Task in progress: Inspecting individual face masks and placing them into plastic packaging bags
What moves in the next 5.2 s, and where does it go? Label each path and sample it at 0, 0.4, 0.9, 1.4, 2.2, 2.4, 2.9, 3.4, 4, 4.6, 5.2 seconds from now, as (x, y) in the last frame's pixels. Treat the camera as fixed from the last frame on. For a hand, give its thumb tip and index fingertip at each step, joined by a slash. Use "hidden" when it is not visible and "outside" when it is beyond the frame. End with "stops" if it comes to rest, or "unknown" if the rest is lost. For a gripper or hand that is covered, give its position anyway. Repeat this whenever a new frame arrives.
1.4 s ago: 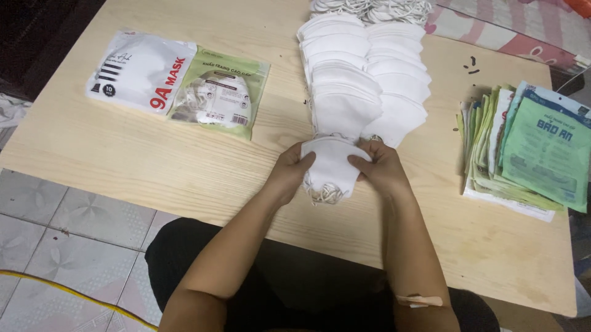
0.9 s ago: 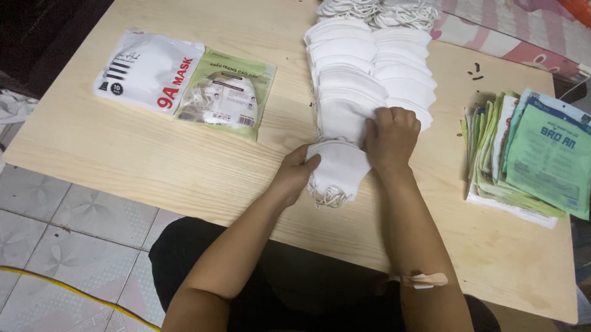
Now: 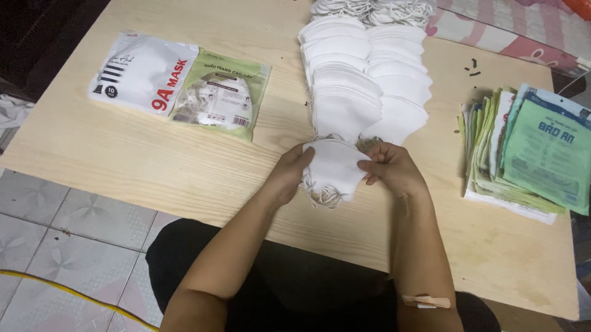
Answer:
white folded face mask: (344, 116) (344, 116) (352, 120) (342, 158) (336, 166) (338, 165) hidden hidden hidden hidden hidden
white folded face mask: hidden hidden hidden (344, 112) (340, 119) (350, 112) (353, 161) (342, 168) (338, 167) (337, 167) (334, 165)
white folded face mask: hidden hidden hidden hidden hidden hidden (344, 110) (344, 110) (344, 110) (346, 114) (371, 102)
left hand: (313, 149)/(318, 145) (315, 152)/(315, 142) (313, 157)/(326, 153) (314, 143)/(322, 148) (316, 152)/(322, 152) (313, 153)/(319, 153) (310, 146)/(321, 150) (316, 152)/(324, 156) (312, 144)/(323, 153) (319, 158)/(326, 143) (314, 158)/(324, 153)
right hand: (360, 164)/(366, 160) (363, 127)/(375, 113) (373, 120)/(379, 115) (353, 151)/(364, 140) (359, 119)/(365, 115) (377, 111)/(383, 112) (378, 147)/(386, 140) (360, 155)/(366, 147) (359, 152)/(362, 147) (360, 125)/(369, 114) (399, 112)/(409, 114)

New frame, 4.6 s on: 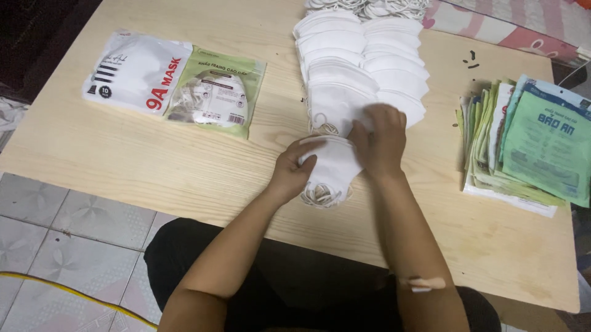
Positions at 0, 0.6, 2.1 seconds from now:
white folded face mask: (342, 110) (366, 97) (326, 157)
white folded face mask: hidden (328, 106) (369, 114)
left hand: (315, 155)/(322, 140) (310, 156)/(320, 150) (306, 141)/(311, 147)
right hand: (356, 121)/(365, 110) (395, 107)/(406, 108) (397, 111)/(407, 105)

